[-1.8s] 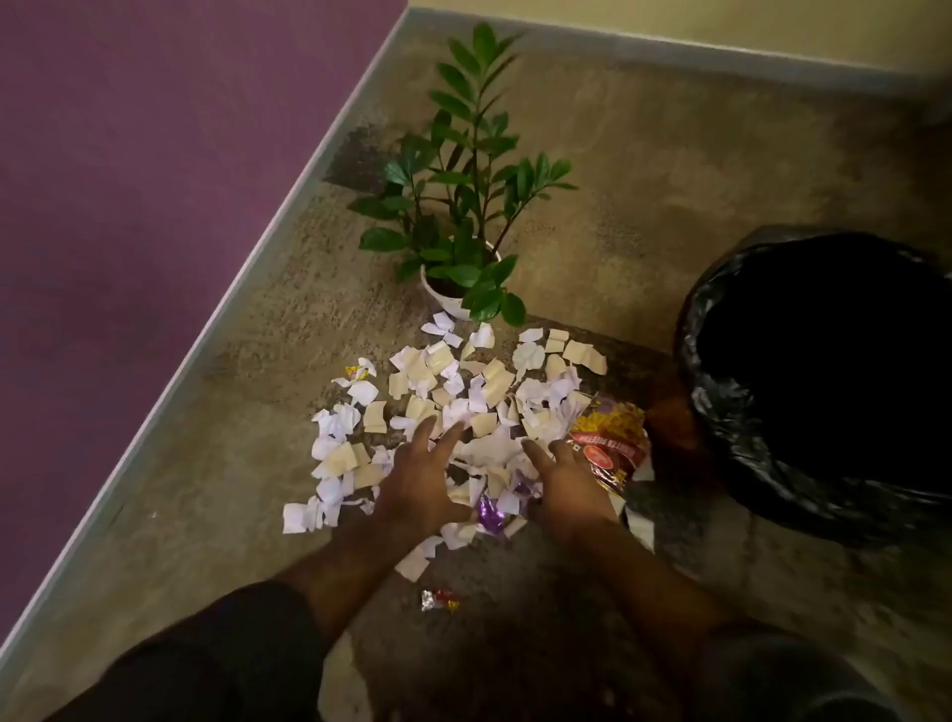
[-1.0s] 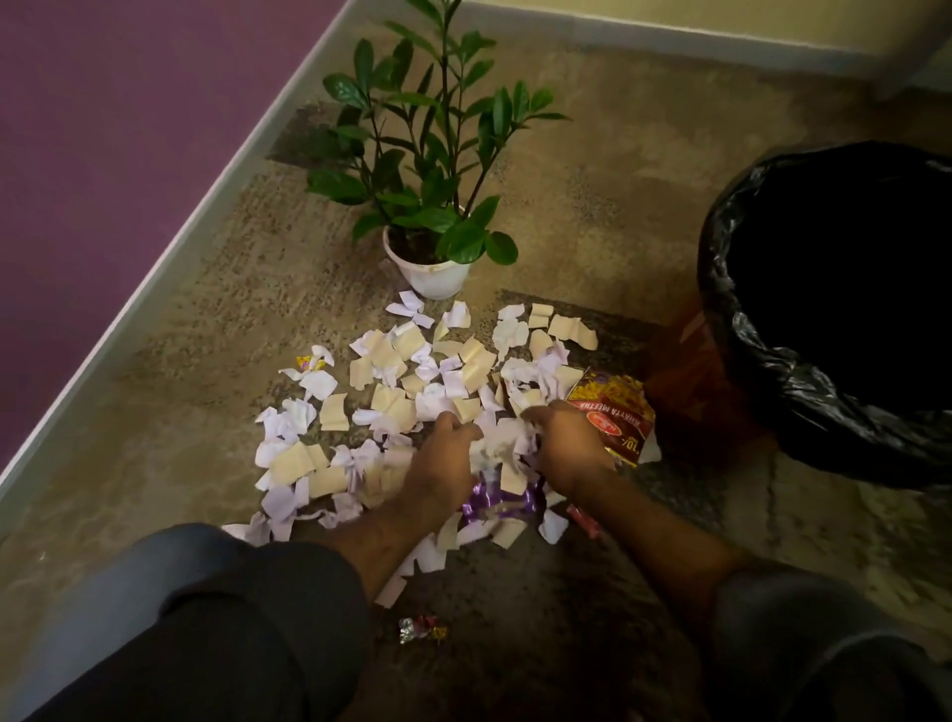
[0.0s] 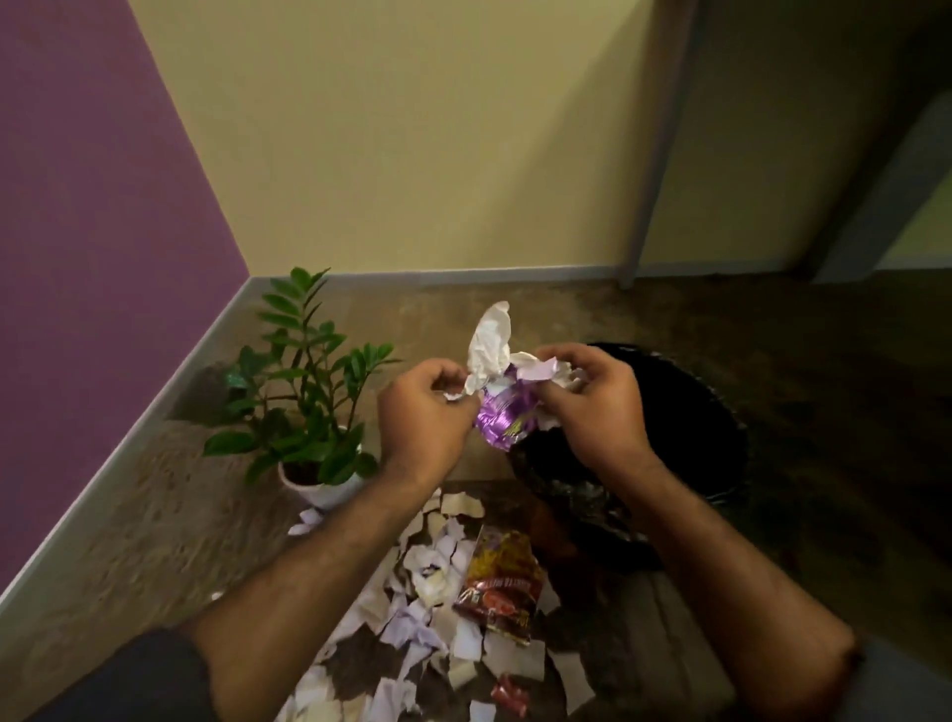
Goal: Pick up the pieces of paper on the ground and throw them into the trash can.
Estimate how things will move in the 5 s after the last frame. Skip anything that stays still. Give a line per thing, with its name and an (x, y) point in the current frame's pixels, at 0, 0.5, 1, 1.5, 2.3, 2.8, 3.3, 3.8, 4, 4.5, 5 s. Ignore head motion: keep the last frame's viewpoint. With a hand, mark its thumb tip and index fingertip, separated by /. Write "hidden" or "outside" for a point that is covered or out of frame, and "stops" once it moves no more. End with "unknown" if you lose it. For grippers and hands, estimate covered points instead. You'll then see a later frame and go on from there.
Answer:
bunch of paper scraps with purple wrapper: (506, 384) (602, 431) hidden hidden hidden hidden hidden hidden hidden hidden hidden
red and yellow snack packet: (500, 581) (500, 581) (500, 581) (494, 564) (474, 574) (480, 482) (567, 437) (616, 386) (610, 446) (596, 489) (596, 489)
handful of paper scraps: hidden hidden hidden (428, 606) (432, 599) (438, 505) (526, 380) (594, 428) (587, 489) hidden hidden
left hand: (482, 394)/(471, 377) (577, 426)/(565, 385) (442, 490)/(451, 485) (439, 651)/(404, 571) (405, 643)/(411, 623) (434, 524)/(434, 504) (517, 401)/(514, 373) (586, 426)/(578, 371) (566, 426)/(569, 389) (418, 536)/(427, 511) (368, 706)/(297, 647)
right hand: (529, 381)/(538, 357) (609, 416)/(609, 386) (481, 448)/(474, 440) (474, 636)/(462, 553) (494, 581)/(458, 573) (488, 505)/(467, 446) (566, 399)/(559, 348) (608, 407)/(612, 357) (597, 409)/(616, 362) (431, 487)/(421, 480) (464, 645)/(452, 580)

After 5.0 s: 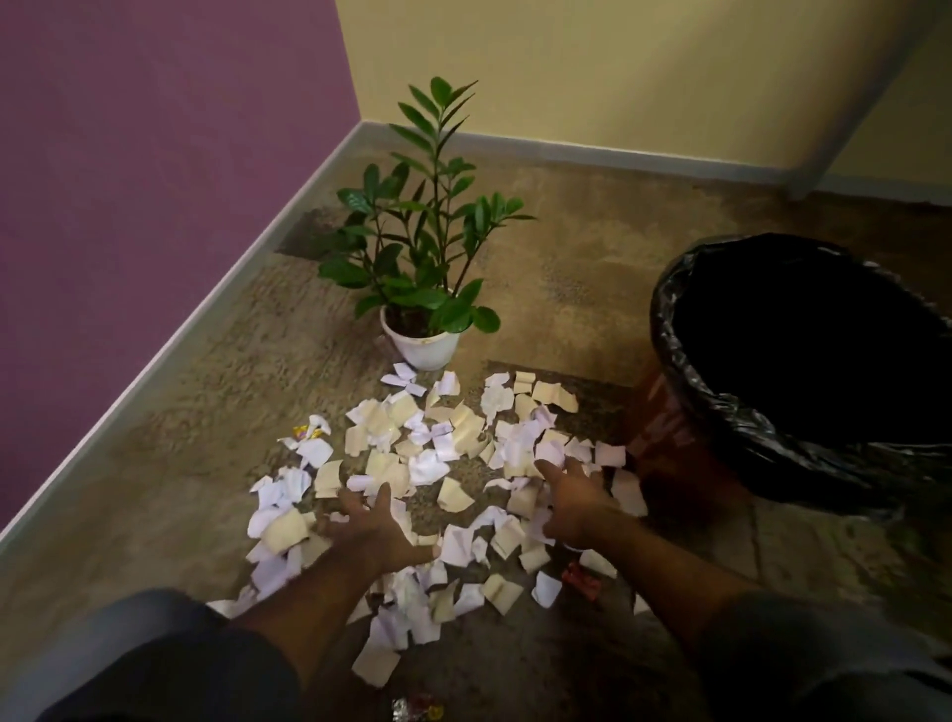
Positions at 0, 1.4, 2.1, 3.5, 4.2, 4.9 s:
handful of paper scraps: (458, 536) (440, 516) (467, 461) (753, 391) (753, 391) hidden
left hand: (444, 545)/(382, 479) (396, 491)/(423, 470) (445, 450)/(457, 425) (781, 303)/(800, 237) (506, 461)/(500, 422) (444, 553)/(458, 503)
right hand: (542, 522)/(538, 461) (466, 577)/(447, 520) (507, 483)/(495, 462) (796, 316)/(816, 264) (546, 453)/(531, 426) (561, 580)/(574, 496)

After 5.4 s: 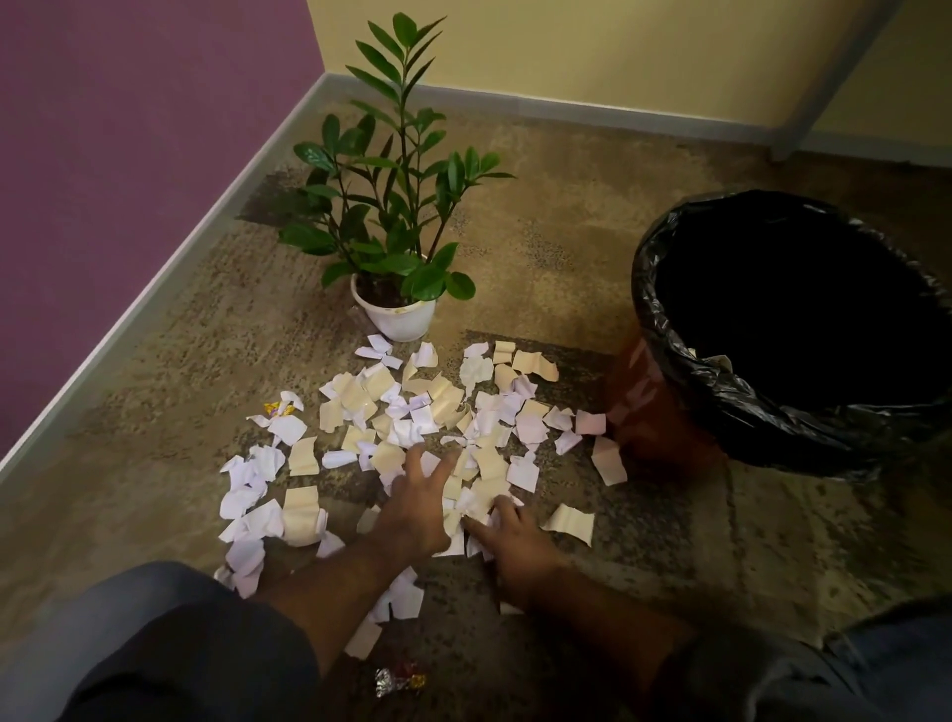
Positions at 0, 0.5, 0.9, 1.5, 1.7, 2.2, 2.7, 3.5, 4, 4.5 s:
handful of paper scraps: (469, 509) (471, 508) (475, 469) (706, 203) (795, 212) (724, 366) (724, 366) hidden hidden hidden
handful of paper scraps: hidden hidden hidden hidden hidden hidden (519, 434) (469, 451) (474, 454) (501, 446)
left hand: (447, 542)/(456, 447) (443, 521)/(465, 494) (462, 465)/(457, 443) (722, 215)/(712, 185) (803, 235)/(783, 165) (755, 296)/(761, 221) (494, 406)/(501, 391) (463, 485)/(438, 411) (475, 493)/(471, 407) (463, 470)/(479, 451)
right hand: (482, 569)/(462, 511) (481, 542)/(477, 525) (498, 478)/(484, 464) (712, 212)/(727, 188) (806, 236)/(819, 185) (777, 263)/(780, 223) (590, 257)/(585, 242) (485, 470)/(510, 392) (486, 484)/(475, 468) (526, 458)/(519, 448)

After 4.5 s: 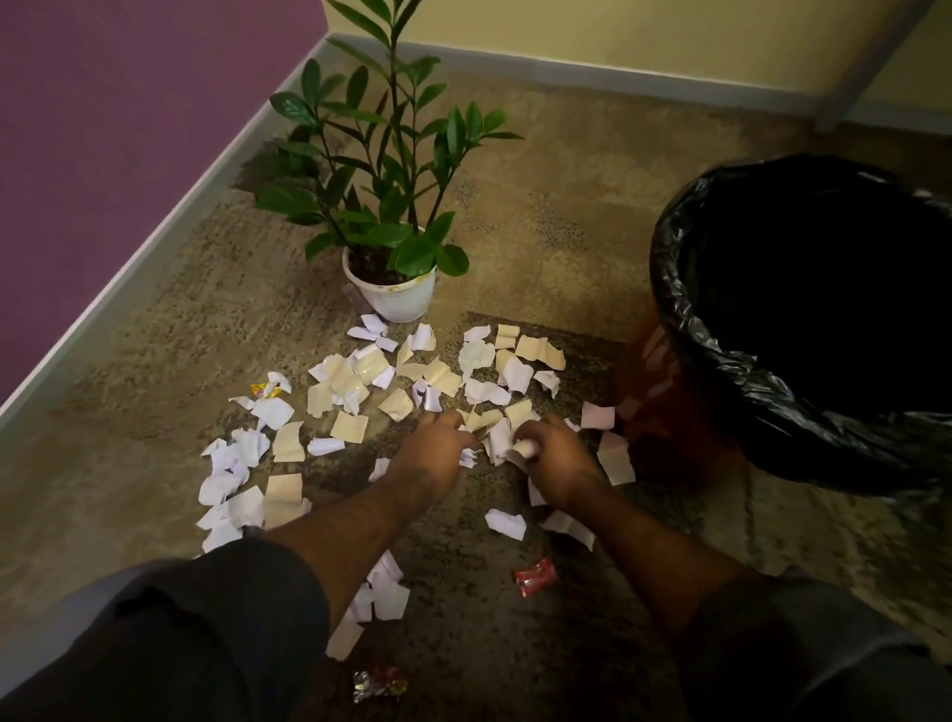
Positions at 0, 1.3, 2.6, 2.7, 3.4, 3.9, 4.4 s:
handful of paper scraps: (498, 439) (865, 141) (736, 342) (736, 342) hidden hidden hidden
handful of paper scraps: hidden hidden (514, 429) (514, 429) (502, 435) (467, 449) (485, 471)
small handful of paper scraps: hidden hidden hidden hidden (412, 483) (425, 490) (428, 500)
left hand: (456, 463)/(475, 444) (885, 209)/(858, 135) (477, 393)/(488, 389) (440, 441)/(453, 430) (429, 531)/(437, 450) (454, 509)/(455, 472) (445, 506)/(447, 497)
right hand: (525, 453)/(518, 442) (847, 188)/(854, 115) (544, 315)/(536, 308) (518, 388)/(511, 380) (522, 467)/(525, 393) (463, 448)/(444, 410) (489, 474)/(475, 468)

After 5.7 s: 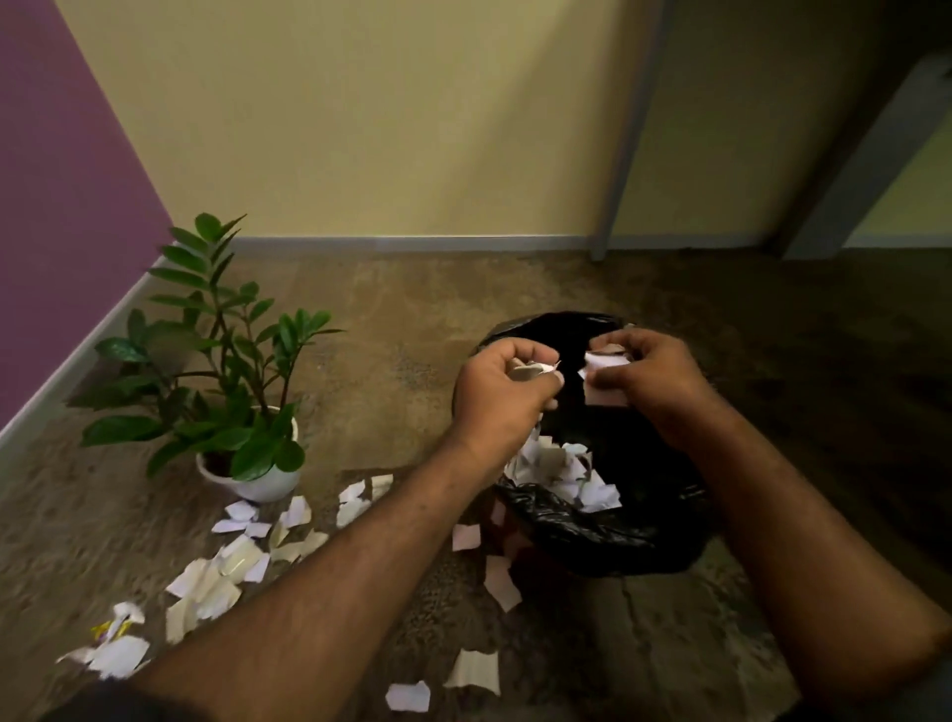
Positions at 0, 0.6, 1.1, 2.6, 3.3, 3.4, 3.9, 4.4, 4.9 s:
handful of paper scraps: (602, 372) (541, 472) hidden hidden hidden hidden hidden hidden hidden
small handful of paper scraps: (535, 372) (508, 459) hidden hidden hidden hidden hidden hidden hidden
handful of paper scraps: hidden hidden hidden (179, 721) (244, 656) (263, 654) (240, 649) (210, 676) (248, 675)
left hand: (559, 378)/(555, 363) (517, 390)/(522, 370) (290, 610)/(309, 596) outside (255, 660)/(244, 653) (272, 658)/(258, 651) (250, 643)/(238, 640) (222, 668)/(212, 664) (257, 671)/(247, 666)
right hand: (583, 379)/(587, 346) (554, 370)/(543, 362) (341, 524)/(344, 530) outside (436, 710)/(447, 633) outside/(451, 646) outside/(331, 681) outside (356, 688)/(352, 672)

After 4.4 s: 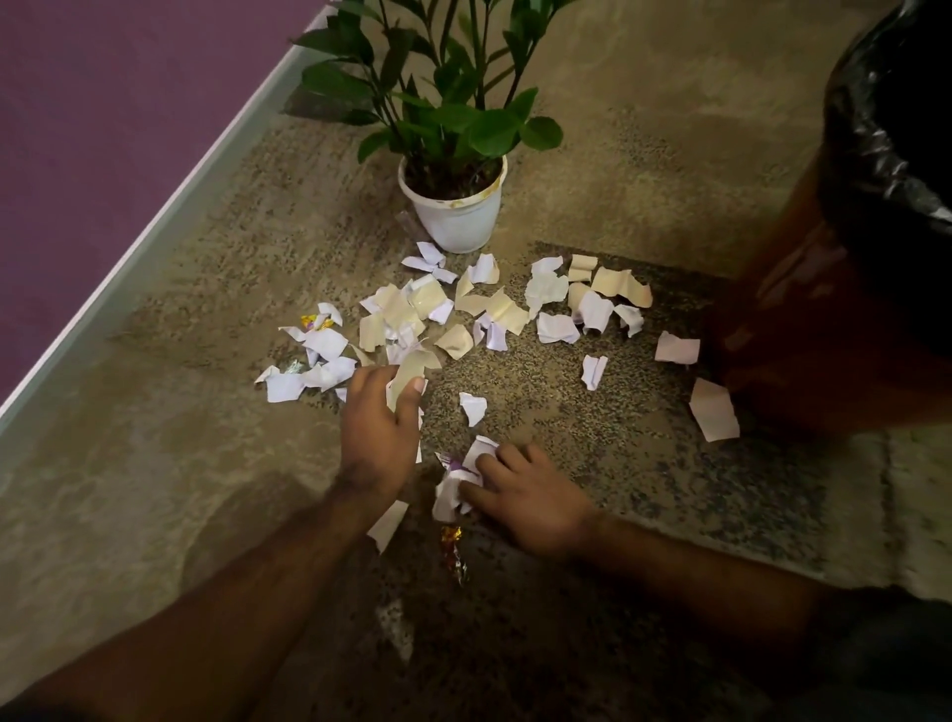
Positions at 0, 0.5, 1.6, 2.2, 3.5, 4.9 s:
handful of paper scraps: (402, 381) (435, 393) outside outside hidden hidden
handful of paper scraps: (384, 320) (384, 320) hidden hidden (391, 317) (451, 303)
small handful of paper scraps: (580, 316) (580, 316) hidden hidden (577, 311) (566, 340)
left hand: (414, 378)/(403, 373) (445, 392)/(434, 386) outside outside (428, 361)/(389, 274) (461, 327)/(464, 306)
right hand: (489, 506)/(473, 488) (531, 447)/(526, 433) outside outside (569, 355)/(579, 279) (576, 349)/(567, 342)

